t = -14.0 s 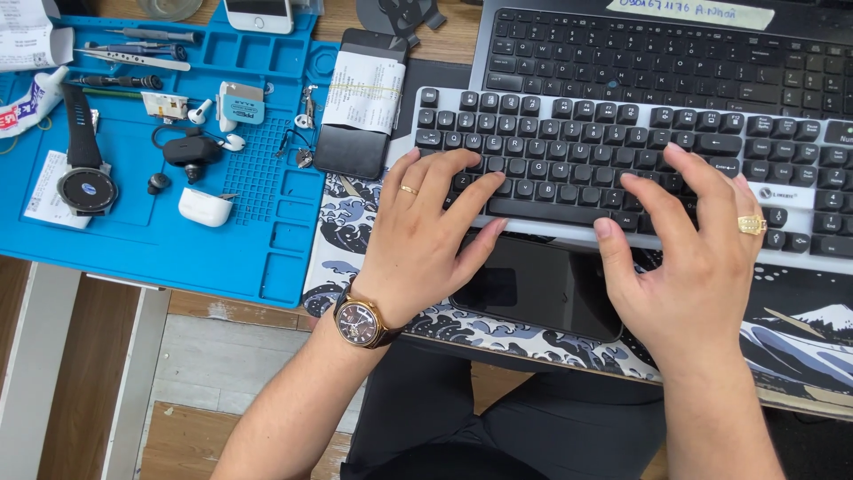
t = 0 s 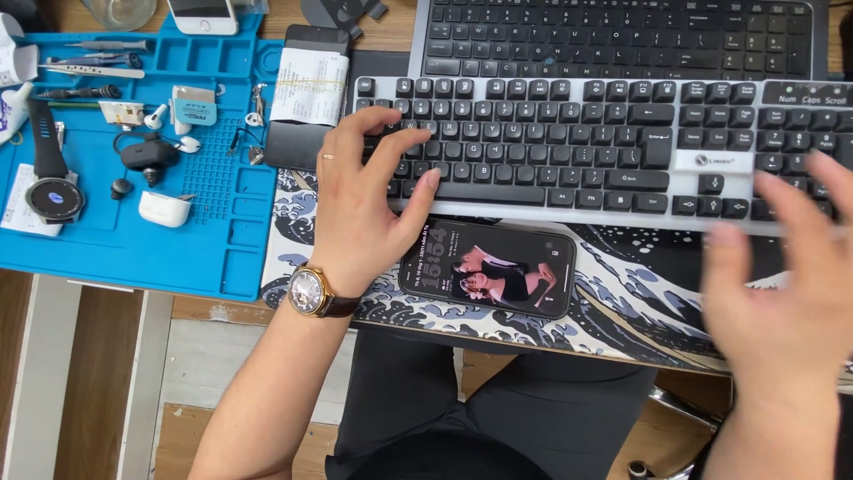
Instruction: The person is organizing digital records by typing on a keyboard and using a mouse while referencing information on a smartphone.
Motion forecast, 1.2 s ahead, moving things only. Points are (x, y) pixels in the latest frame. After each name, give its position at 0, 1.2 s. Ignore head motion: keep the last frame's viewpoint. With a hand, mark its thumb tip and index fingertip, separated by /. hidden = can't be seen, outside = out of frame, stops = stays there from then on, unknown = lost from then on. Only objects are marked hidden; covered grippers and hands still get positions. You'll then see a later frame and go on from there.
left hand: (432, 172)/(428, 138) (459, 176)/(439, 139)
right hand: (722, 206)/(752, 165) (560, 176)/(604, 115)

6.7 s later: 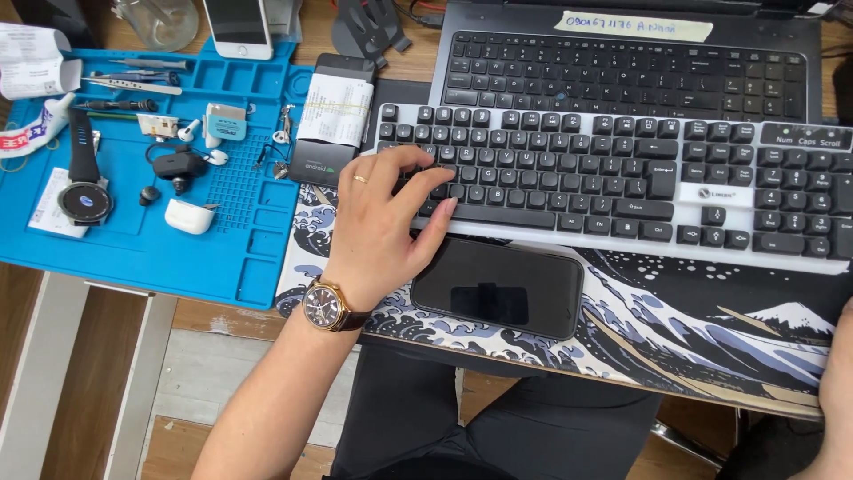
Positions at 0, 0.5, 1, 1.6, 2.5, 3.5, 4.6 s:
left hand: (448, 198)/(448, 176) (449, 198)/(449, 176) (455, 215)/(447, 188) (463, 211)/(444, 156) (463, 199)/(446, 172) (451, 194)/(439, 177) (472, 216)/(439, 168)

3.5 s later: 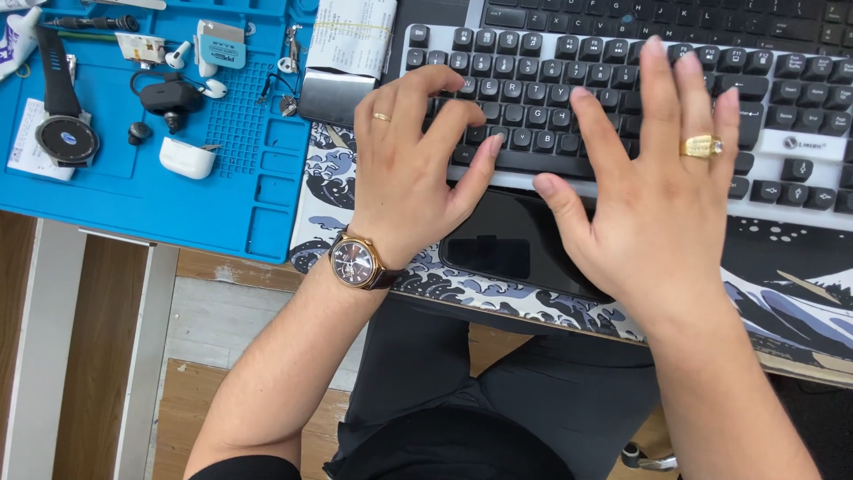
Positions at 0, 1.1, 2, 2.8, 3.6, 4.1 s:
left hand: (492, 138)/(479, 116) (517, 164)/(478, 105) (498, 140)/(483, 109) (511, 159)/(492, 106) unknown
right hand: (544, 170)/(582, 99) (570, 156)/(608, 113) (710, 168)/(733, 136) (689, 146)/(734, 112) (733, 208)/(785, 170) outside

